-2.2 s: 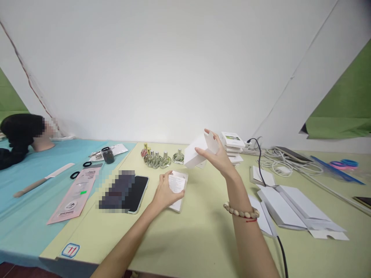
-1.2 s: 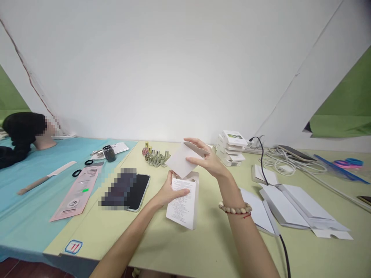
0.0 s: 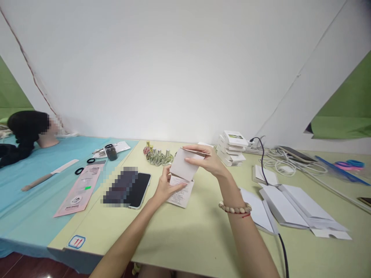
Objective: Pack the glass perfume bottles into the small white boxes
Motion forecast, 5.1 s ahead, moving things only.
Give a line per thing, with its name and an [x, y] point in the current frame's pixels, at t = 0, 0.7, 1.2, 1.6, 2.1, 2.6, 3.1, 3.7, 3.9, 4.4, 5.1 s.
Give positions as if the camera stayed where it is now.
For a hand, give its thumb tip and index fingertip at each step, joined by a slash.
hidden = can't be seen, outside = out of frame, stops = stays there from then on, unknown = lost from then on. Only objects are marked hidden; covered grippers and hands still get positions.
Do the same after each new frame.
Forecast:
white perfume box with flower picture: [180, 192] [182, 195] [176, 190] [176, 184] [177, 181] [179, 181] [180, 180] [181, 177] [180, 177] [177, 177] [173, 174]
white cardboard box insert: [186, 164] [187, 165] [185, 164] [180, 166] [178, 164] [180, 167] [179, 167] [180, 166] [180, 166] [177, 164] [172, 162]
left hand: [186, 185]/[174, 168] [185, 184]/[173, 164] [178, 176]/[168, 161] [174, 175]/[167, 167] [176, 174]/[169, 168] [177, 174]/[172, 164] [180, 178]/[171, 165] [178, 176]/[177, 172] [177, 175]/[176, 171] [177, 176]/[169, 164] [171, 170]/[171, 167]
right hand: [188, 161]/[184, 149] [192, 163]/[191, 151] [186, 162]/[183, 151] [181, 164]/[177, 156] [183, 155]/[180, 154] [181, 159]/[181, 158] [183, 162]/[182, 163] [183, 163]/[183, 164] [181, 163]/[182, 164] [179, 159]/[179, 160] [181, 159]/[179, 158]

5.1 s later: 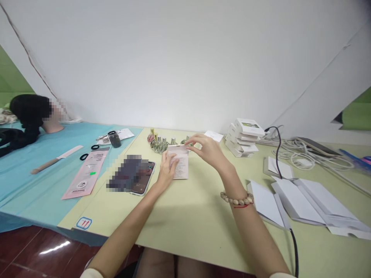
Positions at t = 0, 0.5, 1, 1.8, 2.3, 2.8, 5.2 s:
white perfume box with flower picture: [179, 164] [169, 163] [171, 163] [184, 172] [185, 170] [167, 170] hidden
left hand: [176, 160]/[177, 156] [160, 151]/[157, 151] [165, 151]/[162, 152] [180, 164]/[177, 155] [182, 167]/[180, 160] [165, 155]/[169, 159] unknown
right hand: [189, 148]/[186, 147] [171, 154]/[167, 145] [173, 153]/[173, 147] [188, 169]/[193, 158] [190, 171]/[193, 160] [195, 170]/[194, 167] unknown

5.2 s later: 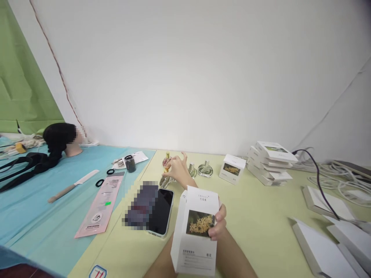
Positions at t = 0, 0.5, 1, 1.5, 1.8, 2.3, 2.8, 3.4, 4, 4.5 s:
white perfume box with flower picture: hidden hidden [196, 233] [212, 214] [216, 213] [225, 223] [221, 218] [210, 201] [202, 210] [203, 207]
round glass perfume bottle with gold cap: [165, 180] [180, 182] [194, 184] [224, 191] [225, 190] [237, 187] [220, 193] [240, 198] [214, 209] [213, 207]

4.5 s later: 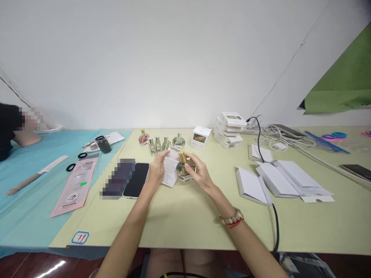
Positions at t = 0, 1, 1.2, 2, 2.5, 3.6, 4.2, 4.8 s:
white perfume box with flower picture: [171, 169] [182, 188] [181, 182] [180, 172] [180, 170] [180, 166] stops
round glass perfume bottle with gold cap: [184, 170] [189, 158] [190, 158] [184, 163] [183, 162] [181, 160] [181, 161] hidden
left hand: [163, 158]/[168, 152] [189, 171]/[181, 160] [185, 168]/[173, 160] [182, 169]/[180, 157] [181, 168]/[178, 162] [177, 166]/[174, 153] [175, 163]/[177, 159] [176, 162]/[178, 159]
right hand: [186, 166]/[183, 154] [196, 158]/[203, 148] [193, 160]/[200, 148] [185, 165]/[188, 155] [185, 165]/[186, 158] [186, 164]/[186, 156] [192, 162]/[188, 159] [189, 163]/[187, 159]

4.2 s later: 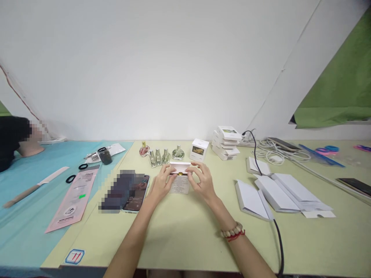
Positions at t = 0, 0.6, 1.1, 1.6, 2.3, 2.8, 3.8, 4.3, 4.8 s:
white perfume box with flower picture: [180, 179] [179, 179] [181, 177] [181, 179] [182, 177] [181, 178] [180, 179] [185, 171] [196, 155]
left hand: [175, 175]/[176, 172] [175, 175]/[177, 171] [180, 179]/[178, 175] [181, 178]/[179, 177] [184, 181]/[181, 175] [183, 181]/[181, 175] [192, 198]/[177, 167] [176, 184]/[173, 171] [178, 189]/[183, 187]
right hand: [191, 174]/[187, 172] [188, 175]/[186, 171] [190, 172]/[185, 166] [189, 171]/[184, 167] [188, 173]/[186, 166] [188, 173]/[184, 170] [190, 174]/[183, 168] [186, 177]/[188, 165] [197, 164]/[206, 157]

